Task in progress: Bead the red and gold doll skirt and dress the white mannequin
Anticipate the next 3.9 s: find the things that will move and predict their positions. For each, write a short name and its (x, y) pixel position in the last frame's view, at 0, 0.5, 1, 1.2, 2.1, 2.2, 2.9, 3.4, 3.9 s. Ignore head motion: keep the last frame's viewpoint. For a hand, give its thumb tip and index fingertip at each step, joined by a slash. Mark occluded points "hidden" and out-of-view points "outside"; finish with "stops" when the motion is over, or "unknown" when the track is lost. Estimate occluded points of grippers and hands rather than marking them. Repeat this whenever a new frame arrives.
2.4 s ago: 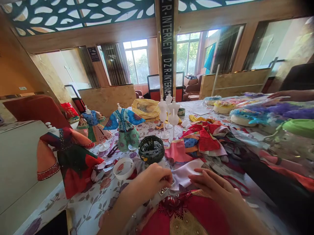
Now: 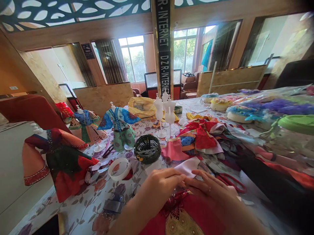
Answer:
left hand: (184, 182)/(190, 183) (182, 180)/(187, 177) (185, 180)/(184, 180) (183, 177)/(184, 179) (183, 175)/(184, 180) (184, 177)/(185, 182) (190, 187)/(196, 194) (191, 188)/(196, 195) (192, 188)/(200, 194)
right hand: (205, 174)/(194, 173) (208, 177)/(199, 175) (199, 180)/(190, 172) (198, 181)/(190, 172) (192, 187)/(185, 175) (193, 187)/(186, 175) (194, 184)/(192, 189) (193, 185)/(194, 192) (198, 188)/(195, 189)

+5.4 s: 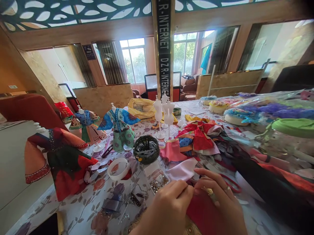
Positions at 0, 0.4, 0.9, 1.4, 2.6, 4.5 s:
left hand: (188, 195)/(196, 199) (191, 196)/(202, 198) (184, 211)/(196, 208) outside outside outside
right hand: (198, 189)/(196, 188) (203, 187)/(198, 189) (194, 196)/(189, 202) (186, 211)/(187, 221) outside unknown

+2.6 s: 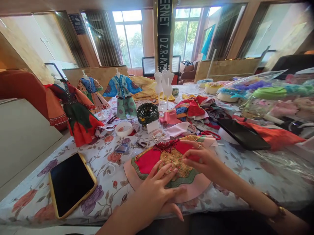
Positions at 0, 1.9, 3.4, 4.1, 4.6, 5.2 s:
left hand: (185, 224)/(189, 189) (186, 221)/(184, 185) (183, 226)/(188, 184) (180, 220)/(187, 184) (183, 224)/(189, 185) (179, 218)/(182, 188)

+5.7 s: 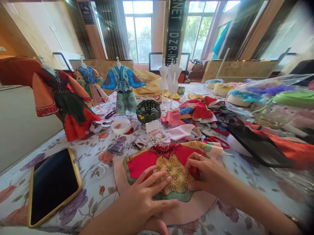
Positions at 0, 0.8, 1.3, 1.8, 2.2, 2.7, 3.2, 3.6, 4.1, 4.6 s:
white tape roll: (121, 126) (121, 126) (121, 126) (121, 125) (124, 121) (138, 113) (143, 116) (143, 120) (145, 124) (144, 123)
left hand: outside/(180, 203) (169, 220)/(174, 215) (149, 159)/(151, 164) (125, 130)/(127, 128) (125, 121)/(125, 121) (135, 122)/(135, 120) (143, 130)/(143, 125) (143, 127)/(144, 124) (148, 134)/(151, 128) (150, 135)/(152, 128)
right hand: (191, 180)/(189, 178) (197, 183)/(192, 182) unknown

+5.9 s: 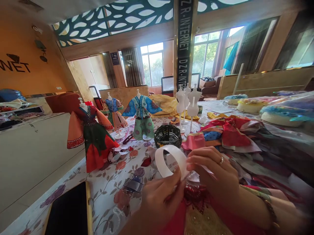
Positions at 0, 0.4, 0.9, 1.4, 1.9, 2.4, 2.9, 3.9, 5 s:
white tape roll: (171, 163) (168, 160) (168, 160) (166, 161) (168, 164) (167, 168) (170, 168) (168, 165) (143, 155)
left hand: (181, 181)/(186, 174) (178, 180)/(183, 169) (175, 176)/(182, 166) (175, 173)/(178, 166) (177, 172)/(181, 170) (180, 173)/(170, 183) (181, 176)/(170, 189) (171, 171)/(162, 178) (148, 162)/(148, 163)
right hand: (191, 161)/(188, 163) (189, 158)/(187, 167) (184, 160)/(187, 167) (186, 158)/(185, 164) (182, 159)/(182, 151) (179, 168)/(180, 153) (181, 172)/(182, 154) (182, 156)/(180, 150) (189, 166)/(195, 170)

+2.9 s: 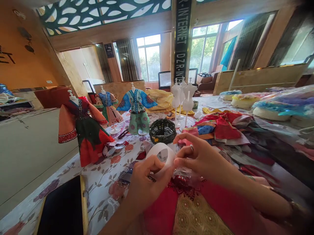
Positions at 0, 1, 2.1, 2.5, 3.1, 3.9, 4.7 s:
small clear plastic bead box: (178, 165) (178, 165) (178, 165) (172, 154) (169, 159) stops
white tape roll: (160, 159) (160, 156) (137, 149) (135, 154) stops
left hand: (172, 167)/(161, 179) (163, 163)/(155, 169) (143, 156)/(142, 157) (146, 147)/(145, 147) (175, 174)/(169, 159) (172, 170)/(170, 168) (174, 173)/(173, 164)
right hand: (173, 163)/(175, 146) (173, 148)/(173, 143) (182, 158)/(188, 163) (182, 153)/(180, 153) (180, 150)/(180, 153) (179, 149)/(178, 149) (182, 153)/(179, 154)

